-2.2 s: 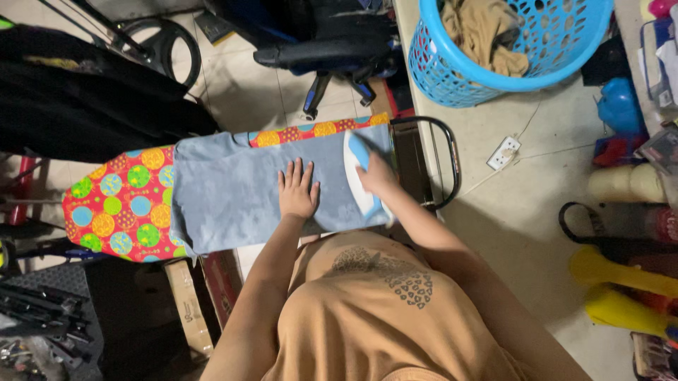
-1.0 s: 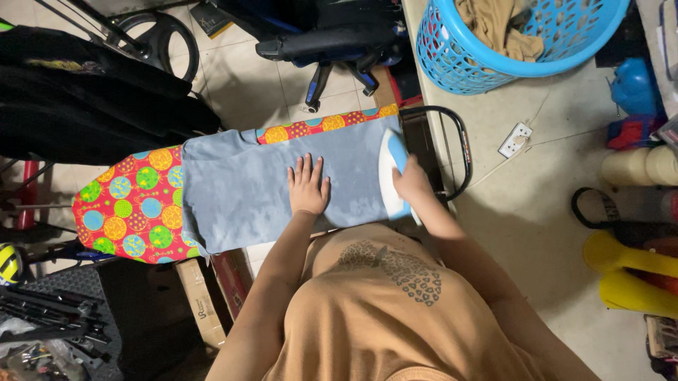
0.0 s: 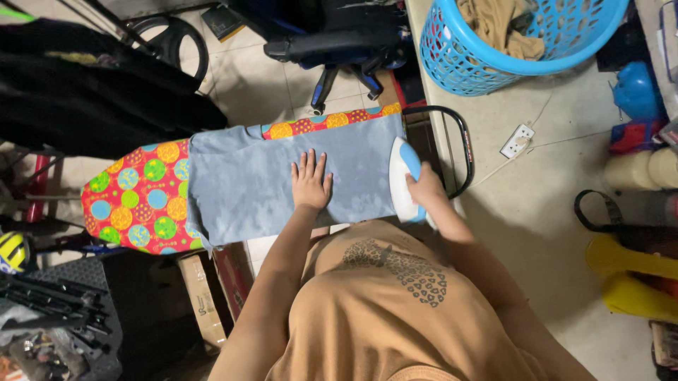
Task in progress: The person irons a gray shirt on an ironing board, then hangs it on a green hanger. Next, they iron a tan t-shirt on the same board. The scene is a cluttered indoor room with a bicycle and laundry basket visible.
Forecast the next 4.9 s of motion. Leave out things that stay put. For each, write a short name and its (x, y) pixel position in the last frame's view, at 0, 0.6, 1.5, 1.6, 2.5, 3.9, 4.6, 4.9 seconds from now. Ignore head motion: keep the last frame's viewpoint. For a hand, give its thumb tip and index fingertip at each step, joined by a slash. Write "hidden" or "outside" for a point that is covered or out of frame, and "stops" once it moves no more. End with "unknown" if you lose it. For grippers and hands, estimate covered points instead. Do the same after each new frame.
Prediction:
white and blue iron: (407, 180) (335, 162) (324, 162) (317, 161) (299, 159) (282, 176) (248, 173) (218, 171)
gray tie-dye shirt: (293, 181) (293, 181) (293, 181) (293, 181) (299, 177) (297, 174) (291, 171) (288, 168)
left hand: (330, 176)/(322, 154) (260, 203)/(244, 188) (191, 186)/(170, 176) (192, 181)/(168, 173) (197, 174)/(188, 180) (187, 176)/(186, 184) (177, 199)/(174, 206) (182, 212)/(173, 217)
right hand: (405, 176)/(417, 173) (329, 161)/(328, 143) (323, 160)/(322, 145) (314, 160)/(313, 144) (291, 152)/(302, 134) (269, 171)/(282, 159) (238, 175)/(244, 158) (205, 171)/(214, 154)

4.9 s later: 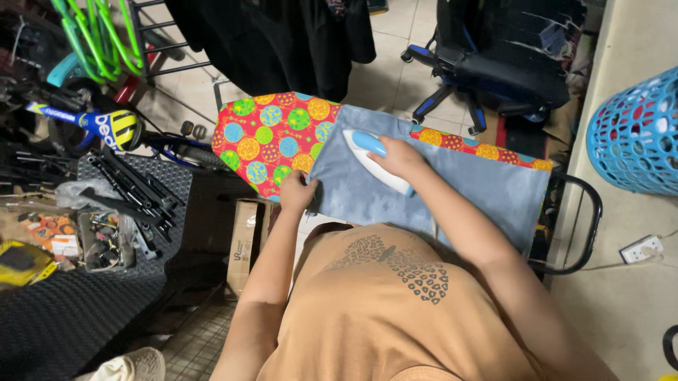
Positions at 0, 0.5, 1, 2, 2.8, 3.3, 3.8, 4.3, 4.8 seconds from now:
white and blue iron: (376, 161) (362, 169) (346, 169) (332, 199) (341, 202) (406, 212) (394, 205) (452, 213) (470, 215)
gray tie-dye shirt: (429, 184) (425, 185) (422, 186) (420, 185) (421, 185) (417, 191) stops
left hand: (317, 179)/(305, 179) (305, 182)/(296, 188) (296, 190)/(294, 197) (294, 191)/(291, 194) (295, 190)/(291, 194) (294, 191)/(290, 194) (340, 188)/(330, 168) (364, 186)/(356, 165) (376, 187)/(369, 166)
right hand: (369, 156)/(378, 143) (351, 164)/(358, 152) (334, 167)/(342, 153) (323, 199)/(329, 183) (334, 206)/(341, 190) (397, 211)/(404, 197) (389, 202)/(396, 186) (448, 208)/(457, 195) (464, 208)/(476, 197)

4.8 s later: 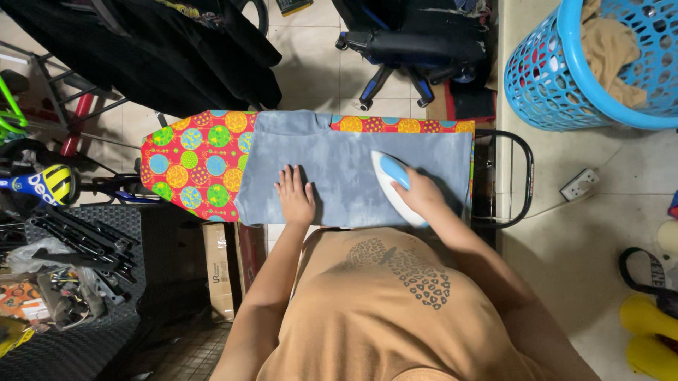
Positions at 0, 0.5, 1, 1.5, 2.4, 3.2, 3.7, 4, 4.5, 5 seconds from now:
white and blue iron: (399, 188) (363, 162) (416, 181) (426, 178) (468, 194) (470, 209) (495, 180) (516, 177) (513, 174) (518, 170)
left hand: (308, 184)/(295, 165) (316, 181)/(305, 162) (328, 180)/(318, 161) (349, 178)/(342, 158) (375, 180)/(371, 159) (385, 185)/(380, 165) (385, 189)/(383, 168) (384, 188)/(381, 167) (357, 184)/(347, 165) (270, 182)/(240, 178)
right hand: (391, 184)/(403, 170) (356, 155)/(368, 143) (409, 173)/(423, 164) (424, 169)/(439, 162) (468, 183)/(482, 186) (471, 204)/(480, 207) (500, 168)/(511, 169) (516, 165)/(525, 165) (507, 172)/(525, 159) (458, 174)/(476, 160)

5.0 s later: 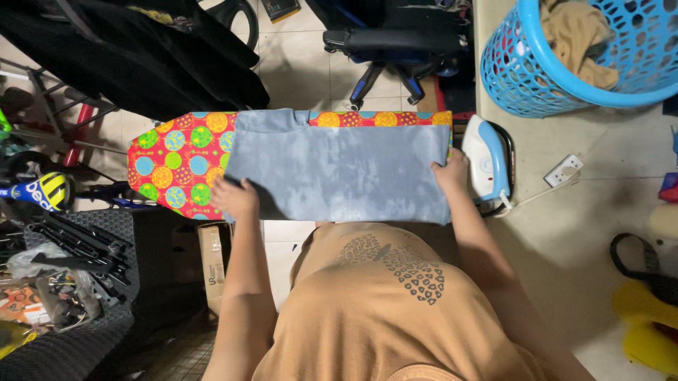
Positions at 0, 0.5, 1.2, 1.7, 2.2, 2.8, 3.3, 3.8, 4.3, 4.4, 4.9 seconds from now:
left hand: (244, 177)/(213, 174) (248, 164)/(245, 165) (221, 99)/(225, 98) (223, 106)/(221, 112) (225, 114)/(220, 121) (226, 108)/(213, 113) (233, 188)/(218, 196) (219, 195)/(204, 193) (243, 204)/(225, 192) (265, 197)/(249, 182) (350, 181)/(343, 161)
right hand: (431, 163)/(449, 148) (424, 159)/(427, 155) (452, 93)/(449, 91) (431, 70)/(438, 66) (428, 118)/(442, 121) (437, 113)/(449, 104) (426, 176)/(439, 170) (437, 181)/(443, 185) (445, 195)/(459, 181) (454, 189)/(466, 175) (493, 160)/(507, 155)

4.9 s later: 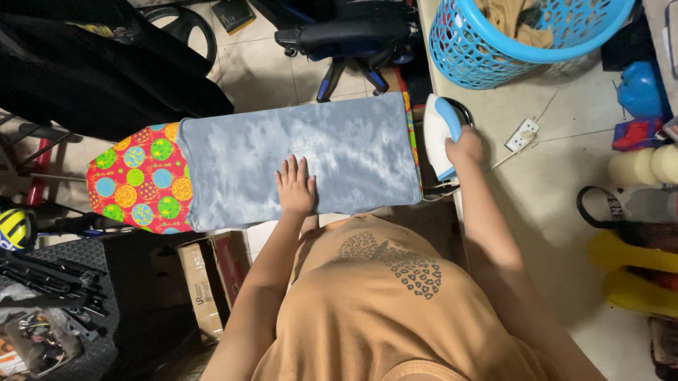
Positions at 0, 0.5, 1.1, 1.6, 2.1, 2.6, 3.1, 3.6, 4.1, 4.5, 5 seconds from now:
white and blue iron: (442, 137) (342, 165) (253, 157) (196, 148) (216, 164) (185, 161) (240, 184) (198, 204) (230, 209) (207, 217) (281, 184)
left hand: (312, 178)/(302, 158) (266, 182)/(251, 166) (193, 204)/(172, 193) (179, 211)/(168, 210) (189, 215)/(178, 214) (188, 217)/(180, 217) (187, 217)/(179, 216) (165, 220)/(165, 218) (169, 216)/(168, 216) (155, 218)/(156, 218) (188, 192)/(187, 191)
right hand: (448, 139)/(460, 133) (340, 165)/(348, 159) (242, 156)/(251, 148) (180, 146)/(188, 140) (205, 165)/(212, 155) (171, 160)/(180, 151) (237, 186)/(240, 177) (193, 208)/(198, 197) (230, 215)/(231, 205) (204, 223)/(205, 211) (279, 188)/(282, 176)

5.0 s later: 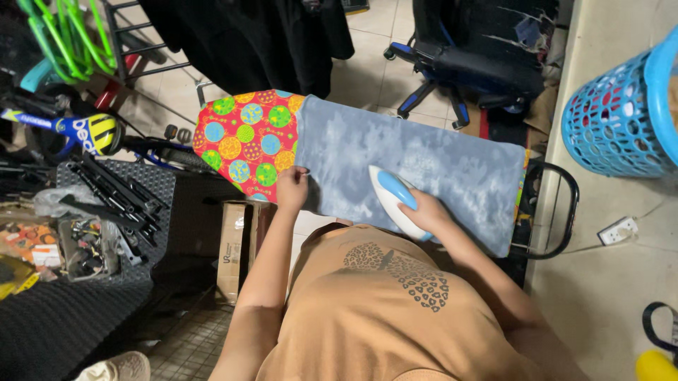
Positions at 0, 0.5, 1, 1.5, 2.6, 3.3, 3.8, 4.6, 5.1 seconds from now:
white and blue iron: (399, 202) (356, 162) (431, 203) (372, 152) (410, 160) (511, 192) (449, 198) (521, 219) (524, 196)
left hand: (304, 174)/(303, 172) (313, 177)/(309, 168) (322, 176)/(320, 165) (338, 177)/(334, 161) (369, 174)/(369, 156) (395, 177)/(398, 159) (417, 180)/(417, 164) (421, 188)/(422, 169) (417, 202)/(418, 183)
right hand: (400, 207)/(403, 194) (355, 160)/(365, 153) (431, 203)/(435, 198) (371, 152)/(378, 142) (410, 159)/(419, 148) (514, 189)/(517, 190) (453, 198)/(466, 188) (524, 217)/(529, 214) (528, 192)/(531, 191)

